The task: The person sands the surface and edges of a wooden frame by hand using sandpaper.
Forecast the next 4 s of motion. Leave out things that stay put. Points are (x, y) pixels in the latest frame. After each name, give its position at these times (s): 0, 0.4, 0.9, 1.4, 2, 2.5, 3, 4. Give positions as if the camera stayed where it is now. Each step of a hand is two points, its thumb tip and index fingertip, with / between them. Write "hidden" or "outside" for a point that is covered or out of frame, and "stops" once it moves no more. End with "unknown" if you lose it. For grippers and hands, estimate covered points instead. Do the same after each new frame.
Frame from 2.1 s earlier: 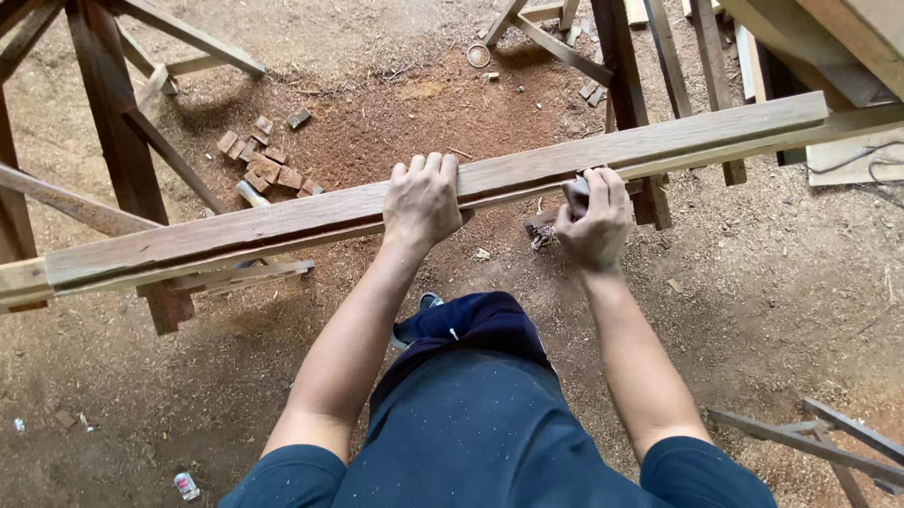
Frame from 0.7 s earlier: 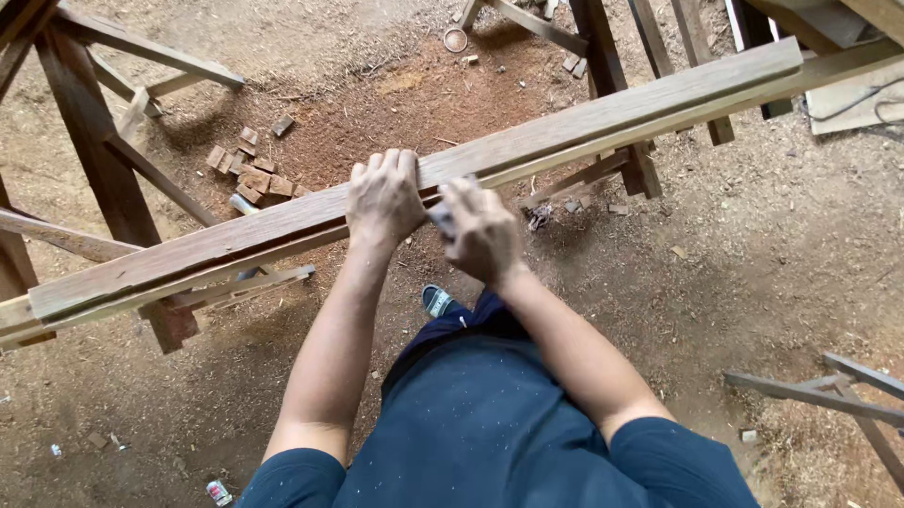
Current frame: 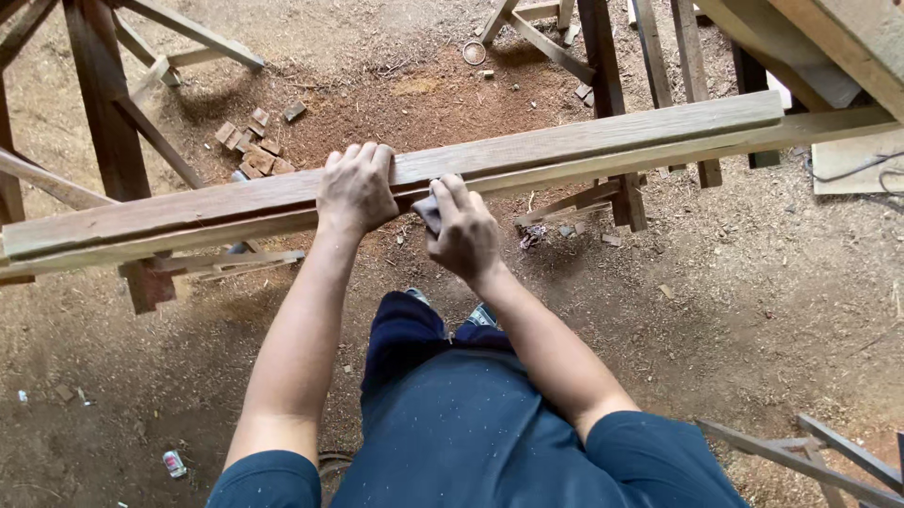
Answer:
folded sandpaper: (428, 213) (516, 197) (304, 266) (328, 254) (315, 257) (361, 248) (356, 249) (335, 247)
long pale wooden plank: (398, 174) (375, 193) (356, 211) (351, 210) (349, 208) (353, 214) (358, 209) (347, 208)
left hand: (399, 176)/(384, 163) (364, 248)/(322, 136) (267, 247)/(231, 223) (254, 235)/(237, 222) (237, 228)/(240, 223) (248, 235)/(238, 225) (269, 245)/(238, 220) (252, 234)/(236, 218)
right hand: (441, 212)/(440, 196) (519, 204)/(527, 180) (316, 259)/(321, 254) (340, 247)/(342, 233) (323, 252)/(327, 232) (358, 249)/(360, 228) (352, 247)/(354, 228) (330, 247)/(331, 231)

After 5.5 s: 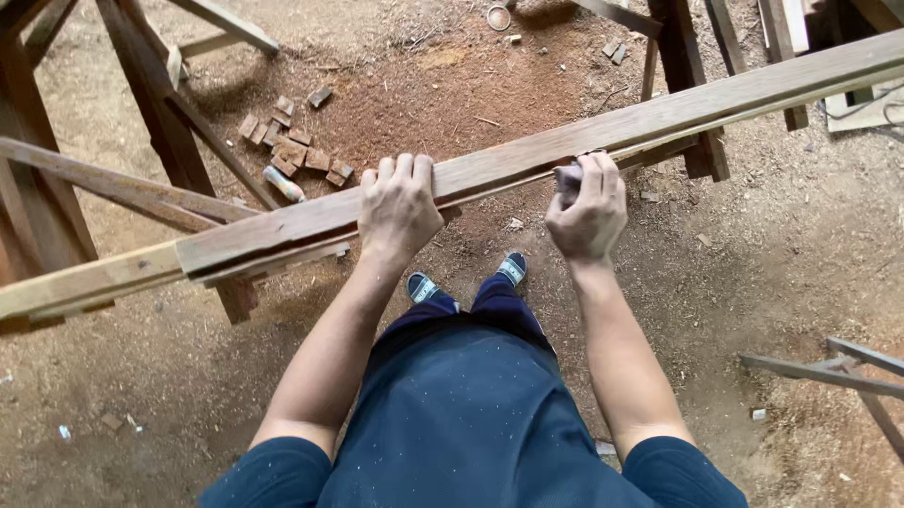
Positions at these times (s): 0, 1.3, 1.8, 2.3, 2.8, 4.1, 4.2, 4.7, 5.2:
folded sandpaper: (568, 182) (449, 237) (569, 190) (566, 196) (391, 270) (405, 257) (341, 284) (410, 259) (436, 267)
long pale wooden plank: (540, 155) (541, 156) (547, 149) (539, 164) (508, 180) (493, 185) (497, 186) (501, 194) (503, 194)
left hand: (446, 195)/(420, 170) (420, 213)/(426, 144) (327, 239)/(289, 200) (317, 273)/(269, 205) (295, 264)/(272, 240) (305, 264)/(267, 245) (302, 264)/(264, 249) (265, 282)/(268, 234) (284, 283)/(261, 229)
right hand: (564, 176)/(568, 165) (453, 236)/(451, 204) (570, 196)/(584, 163) (564, 204)/(576, 176) (398, 255)/(402, 244) (403, 255)/(406, 234) (357, 275)/(354, 251) (405, 253)/(411, 240) (428, 276)/(449, 250)

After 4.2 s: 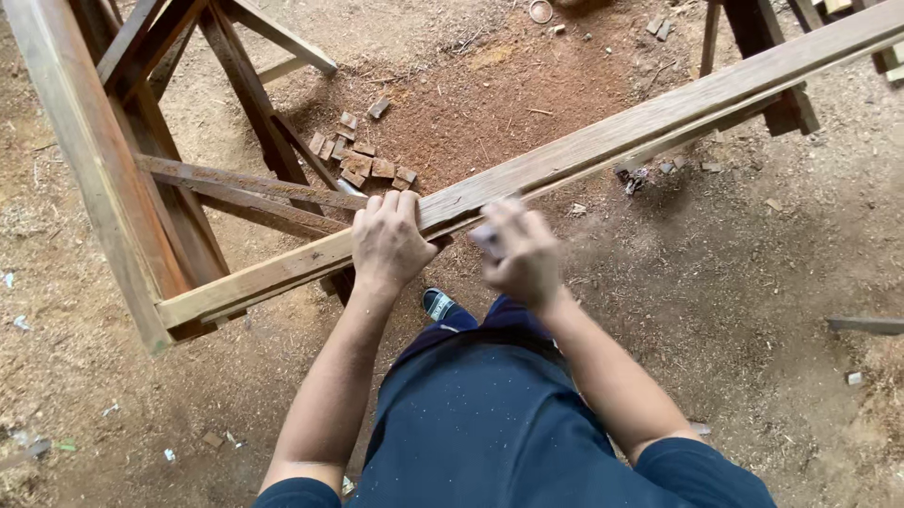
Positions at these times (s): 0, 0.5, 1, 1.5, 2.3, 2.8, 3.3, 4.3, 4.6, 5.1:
folded sandpaper: (487, 238) (543, 212) (578, 214) (552, 192) (518, 213) (503, 220) (554, 193) (626, 162) (478, 224) (551, 194)
left hand: (442, 227)/(409, 214) (406, 247)/(412, 199) (423, 248)/(405, 196) (422, 246)/(405, 196) (414, 244)/(402, 196) (414, 238)/(404, 198) (421, 237)/(399, 197) (410, 242)/(402, 198) (401, 236)/(399, 195) (414, 242)/(399, 199)
right hand: (502, 229)/(499, 205) (538, 208)/(545, 194) (565, 226)/(597, 192) (532, 196)/(562, 173) (515, 213)/(514, 208) (497, 211)/(494, 209) (555, 182)/(547, 185) (622, 146)/(610, 152) (495, 205)/(486, 209) (560, 174)/(559, 181)

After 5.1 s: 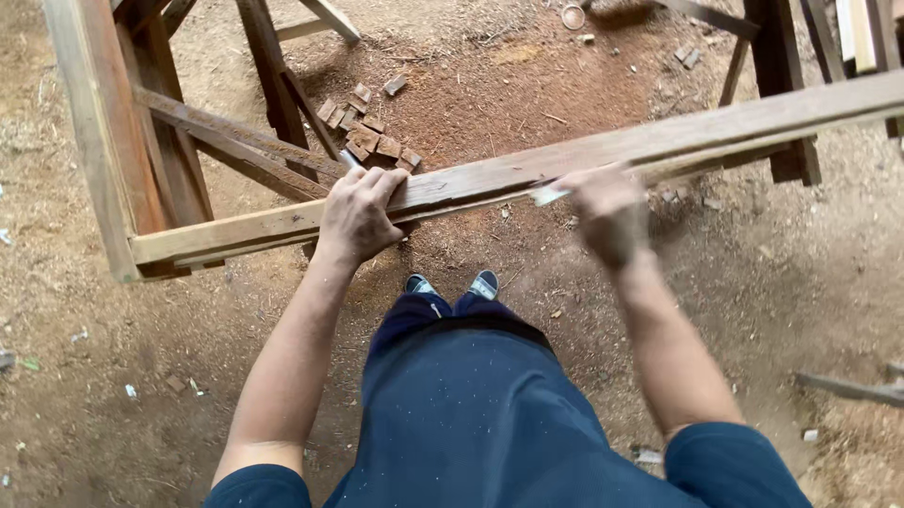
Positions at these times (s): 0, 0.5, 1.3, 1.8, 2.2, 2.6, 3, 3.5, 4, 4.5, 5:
folded sandpaper: (557, 190) (545, 193) (366, 224) (442, 202) (476, 185) (623, 120) (611, 85) (599, 71) (623, 70) (612, 70) (497, 175)
long pale wooden plank: (671, 140) (632, 150) (577, 131) (566, 140) (585, 151) (648, 150) (698, 133) (701, 124) (704, 124) (653, 144) (637, 132)
left hand: (413, 219)/(404, 173) (418, 219)/(404, 180) (381, 222)/(367, 181) (384, 219)/(373, 182) (381, 229)/(371, 190) (405, 256)/(364, 215) (378, 214)/(375, 226) (369, 204)/(369, 225) (441, 180)/(393, 151) (436, 227)/(348, 179) (434, 239)/(356, 168)
right hand: (568, 171)/(567, 179) (538, 181)/(529, 188) (390, 205)/(383, 209) (445, 193)/(448, 195) (479, 176)/(479, 164) (633, 115)/(627, 120) (625, 85)/(629, 99) (613, 69)/(615, 86) (627, 73)/(632, 81) (617, 78)/(623, 73) (506, 171)/(490, 146)

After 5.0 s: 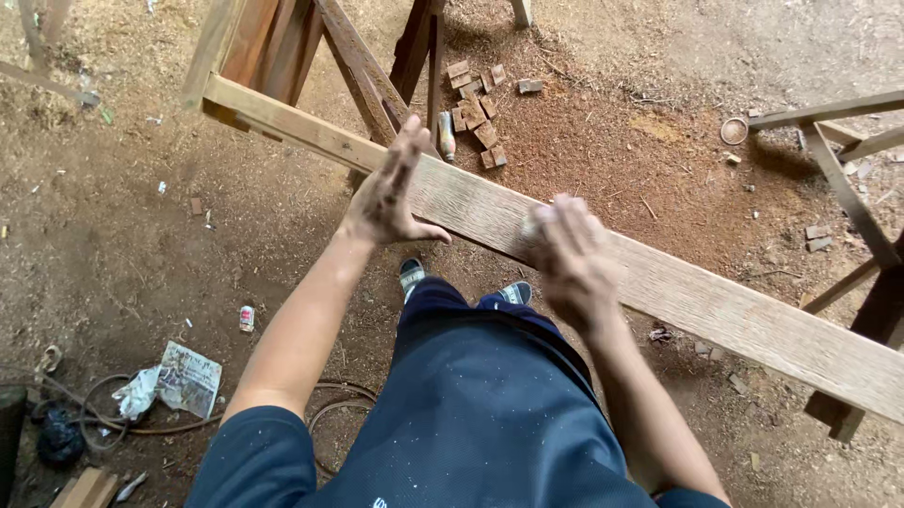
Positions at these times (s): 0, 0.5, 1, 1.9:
folded sandpaper: (540, 231) (498, 209) (423, 185) (427, 184)
long pale wooden plank: (685, 294) (647, 305) (623, 290) (620, 296)
left hand: (452, 238)/(428, 136) (434, 232)/(427, 142) (427, 218)/(421, 138) (432, 211)/(430, 149)
right hand: (550, 235)/(553, 204) (488, 223)/(513, 181) (408, 200)/(431, 155) (417, 184)/(438, 143)

